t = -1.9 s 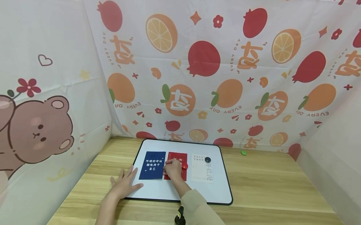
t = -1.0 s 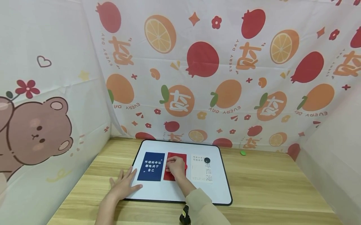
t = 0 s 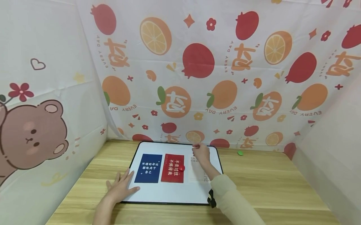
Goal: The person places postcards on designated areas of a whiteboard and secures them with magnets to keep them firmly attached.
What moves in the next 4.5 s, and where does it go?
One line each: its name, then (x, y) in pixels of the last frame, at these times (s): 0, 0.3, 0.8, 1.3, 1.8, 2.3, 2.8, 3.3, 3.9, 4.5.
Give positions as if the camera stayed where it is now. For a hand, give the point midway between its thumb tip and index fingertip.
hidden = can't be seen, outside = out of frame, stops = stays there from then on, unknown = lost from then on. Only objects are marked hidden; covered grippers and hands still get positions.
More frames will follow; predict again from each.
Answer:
green round magnet: (240, 153) (240, 153) (240, 153) (240, 153) hidden hidden hidden (241, 159) stops
right hand: (183, 148) (192, 146) (203, 144) (216, 145) (226, 151) (227, 155) (231, 159) (233, 161) stops

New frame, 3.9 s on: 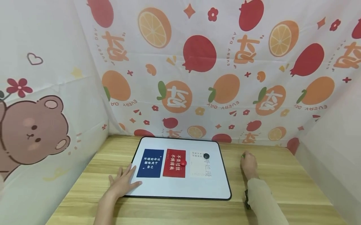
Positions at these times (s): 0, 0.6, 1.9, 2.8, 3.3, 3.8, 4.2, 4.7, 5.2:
green round magnet: (244, 156) (246, 155) (238, 152) (229, 149) (222, 147) (215, 146) (211, 146) (205, 147) (200, 148)
right hand: (235, 158) (236, 157) (227, 153) (219, 151) (210, 149) (204, 147) (200, 148) (194, 149) (188, 150)

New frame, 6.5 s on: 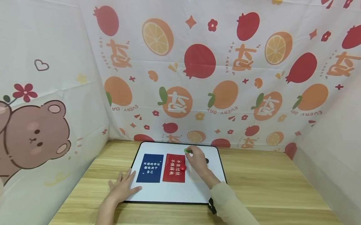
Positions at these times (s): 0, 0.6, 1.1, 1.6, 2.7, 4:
green round magnet: (188, 151) (183, 152) (177, 154) (173, 156) (164, 161) (158, 169)
right hand: (177, 152) (172, 154) (166, 156) (162, 158) (153, 163) (147, 172)

